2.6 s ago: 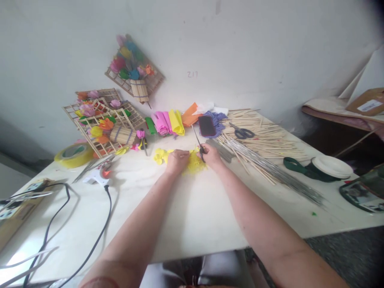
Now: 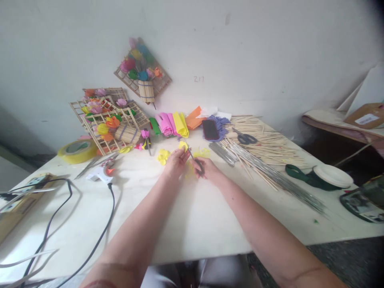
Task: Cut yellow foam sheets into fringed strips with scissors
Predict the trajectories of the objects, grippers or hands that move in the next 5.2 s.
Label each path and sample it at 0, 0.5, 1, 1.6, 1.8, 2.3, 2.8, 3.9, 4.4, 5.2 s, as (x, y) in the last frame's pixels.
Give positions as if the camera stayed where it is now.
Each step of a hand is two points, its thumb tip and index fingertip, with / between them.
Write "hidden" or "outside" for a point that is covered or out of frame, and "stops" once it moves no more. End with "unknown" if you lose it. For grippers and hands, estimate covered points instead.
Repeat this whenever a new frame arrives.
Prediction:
right hand: (190, 162)/(191, 166) (190, 163)/(191, 165) (190, 162)/(192, 164) (191, 163)/(193, 163) (190, 163)/(193, 163) (191, 163)/(193, 164) (191, 162)/(191, 163) (194, 163)/(197, 166) stops

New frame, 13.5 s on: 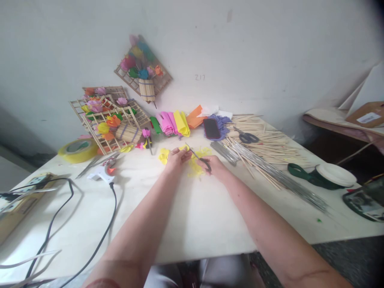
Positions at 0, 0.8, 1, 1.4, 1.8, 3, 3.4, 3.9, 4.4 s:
left hand: (188, 148)/(187, 149) (191, 150)/(188, 152) (192, 152)/(192, 152) (192, 153)/(193, 153) (193, 153)/(194, 153) (190, 151)/(191, 152) stops

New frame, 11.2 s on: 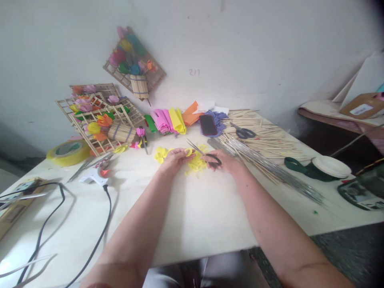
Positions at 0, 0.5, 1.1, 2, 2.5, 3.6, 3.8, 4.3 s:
right hand: (203, 159)/(208, 165) (202, 163)/(208, 168) (201, 165)/(207, 167) (201, 164)/(206, 166) (201, 161)/(206, 165) (199, 161)/(204, 164) (199, 161)/(205, 165) (201, 156)/(203, 157)

